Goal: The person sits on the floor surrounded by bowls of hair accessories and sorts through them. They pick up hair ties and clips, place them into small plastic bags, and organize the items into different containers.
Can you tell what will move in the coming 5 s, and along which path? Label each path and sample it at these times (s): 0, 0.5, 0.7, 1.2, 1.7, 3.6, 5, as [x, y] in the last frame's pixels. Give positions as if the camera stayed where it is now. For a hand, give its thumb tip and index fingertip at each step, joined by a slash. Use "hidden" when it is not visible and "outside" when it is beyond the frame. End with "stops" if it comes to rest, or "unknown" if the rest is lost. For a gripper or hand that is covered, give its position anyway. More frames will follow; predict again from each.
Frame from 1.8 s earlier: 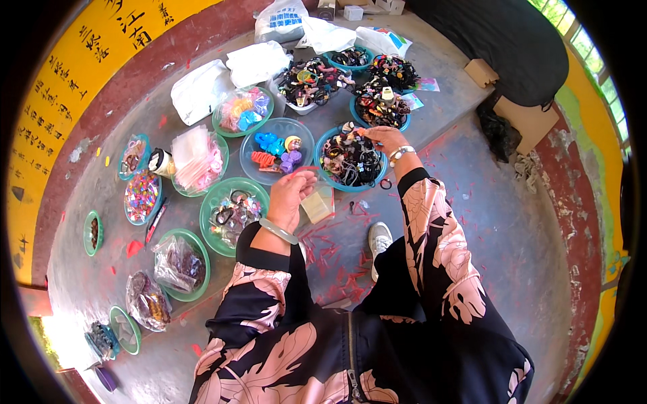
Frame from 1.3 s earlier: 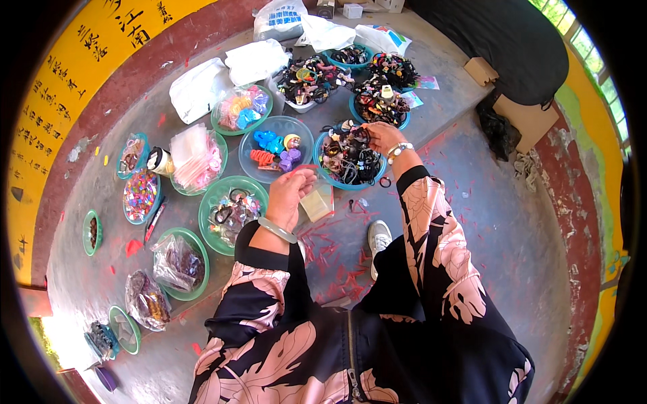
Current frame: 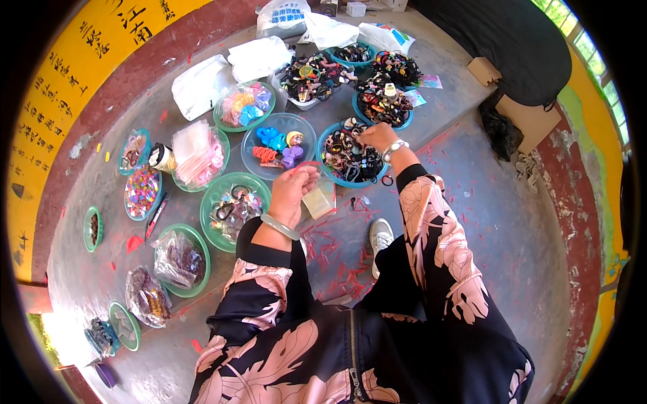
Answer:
small clear plastic bag with red zip strip: [308, 173] [324, 172] [324, 168] [334, 145] [347, 140] [346, 153] [332, 154]
bunch of black hair ties with charms: [356, 139] [352, 128] [339, 138] [354, 124] [362, 124] [362, 137] [354, 138]
left hand: [306, 173]/[314, 169] [316, 174]/[326, 170] [319, 172]/[328, 166] [332, 149]/[341, 142] [345, 144]/[352, 137] [342, 151]/[357, 148] [320, 144]/[330, 136]
right hand: [358, 131]/[361, 133] [369, 109]/[360, 113] [363, 115]/[352, 120] [376, 112]/[374, 110] [400, 102]/[392, 105] [372, 131]/[367, 132] [376, 113]/[370, 116]

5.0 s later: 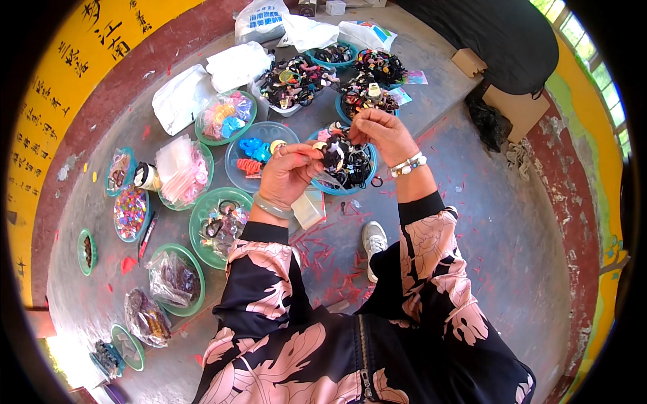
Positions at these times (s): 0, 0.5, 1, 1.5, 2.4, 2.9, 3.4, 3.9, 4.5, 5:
small clear plastic bag with red zip strip: [316, 168] [316, 164] [310, 159] [313, 157] [310, 156] [311, 157] [317, 161] [319, 164] [321, 165] [316, 161]
bunch of black hair ties with charms: [339, 149] [339, 142] [350, 133] [335, 146] [322, 136] [323, 136] [333, 142] [338, 151] [343, 151] [333, 146]
left hand: [303, 158]/[313, 149] [298, 153]/[307, 146] [286, 148]/[292, 139] [293, 149]/[301, 141] [290, 148]/[299, 138] [292, 148]/[299, 138] [301, 150]/[312, 140] [318, 156]/[332, 149] [317, 159]/[333, 155] [304, 151]/[316, 139]
right hand: [360, 121]/[354, 124] [353, 127]/[352, 130] [378, 112]/[373, 113] [345, 145]/[342, 142] [333, 138]/[338, 124] [338, 136]/[339, 130] [347, 126]/[346, 127] [338, 132]/[337, 133] [342, 133]/[339, 131] [341, 137]/[339, 135]

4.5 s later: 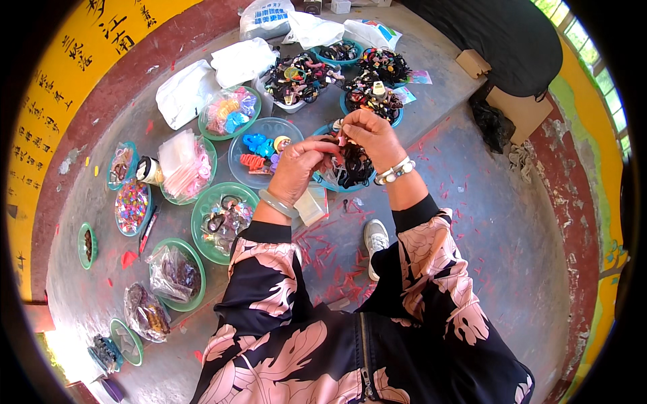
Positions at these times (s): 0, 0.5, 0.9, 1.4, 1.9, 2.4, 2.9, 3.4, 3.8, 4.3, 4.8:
small clear plastic bag with red zip strip: [325, 161] [320, 157] [317, 156] [317, 153] [320, 156] [324, 159] [325, 160] [320, 156] [325, 160] [323, 156] [330, 173]
bunch of black hair ties with charms: [347, 147] [337, 142] [332, 138] [337, 138] [339, 138] [343, 145] [354, 149] [343, 147] [347, 150] [342, 140] [344, 146]
left hand: [321, 155]/[337, 151] [308, 147]/[320, 135] [308, 148]/[320, 135] [309, 145]/[321, 133] [311, 147]/[324, 133] [316, 150]/[330, 138] [319, 151]/[332, 139] [312, 148]/[325, 137] [316, 150]/[331, 140] [313, 147]/[325, 136] [327, 165]/[344, 159]
right hand: [346, 129]/[344, 128] [345, 133]/[343, 131] [337, 140]/[339, 131] [342, 134]/[344, 127] [341, 134]/[340, 130] [345, 134]/[340, 131] [356, 123]/[357, 124] [343, 133]/[340, 131] [344, 142]/[345, 139] [354, 130]/[353, 129] [348, 133]/[348, 137]

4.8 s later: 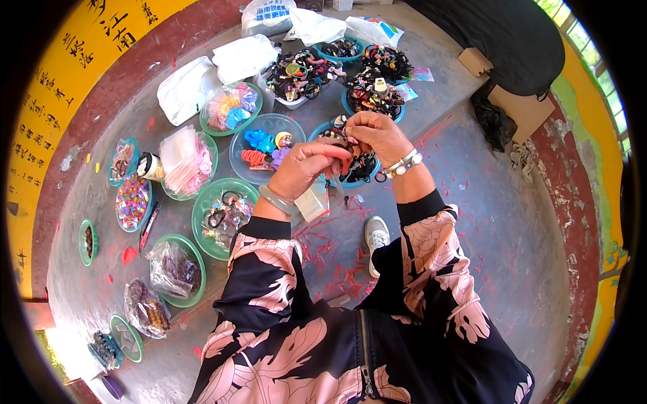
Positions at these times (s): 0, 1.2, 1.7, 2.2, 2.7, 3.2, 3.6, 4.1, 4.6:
small clear plastic bag with red zip strip: [332, 168] [314, 148] [336, 159] [332, 155] [327, 154] [321, 153] [318, 149] [337, 166] [336, 155]
bunch of black hair ties with charms: [346, 141] [333, 128] [350, 118] [352, 123] [352, 124] [348, 118] [347, 118] [354, 114] [364, 114]
left hand: [329, 160]/[346, 155] [298, 138]/[310, 124] [332, 151]/[346, 144] [321, 144]/[335, 137] [316, 142]/[329, 134] [309, 143]/[321, 133] [305, 140]/[316, 129] [331, 158]/[343, 156] [325, 136]/[331, 129]
right hand: [350, 128]/[350, 132] [345, 125]/[341, 119] [361, 112]/[358, 110] [367, 111]/[362, 109] [359, 120]/[367, 116] [351, 123]/[358, 116] [351, 122]/[360, 114] [359, 114]/[366, 108] [373, 116]/[373, 106]

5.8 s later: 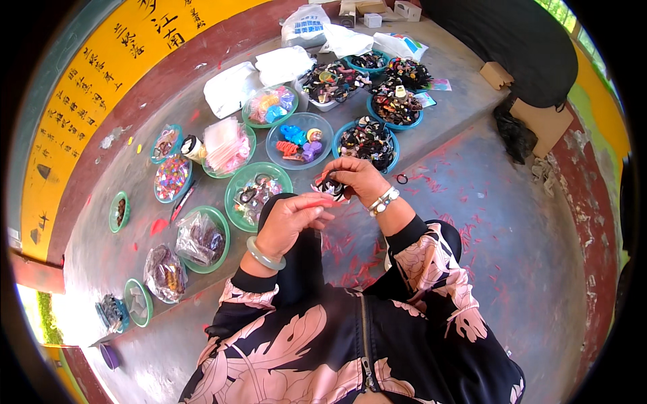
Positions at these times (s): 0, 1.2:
left hand: [318, 209]/[330, 200] [304, 200]/[313, 193]
right hand: [334, 174]/[327, 172] [328, 193]/[320, 179]

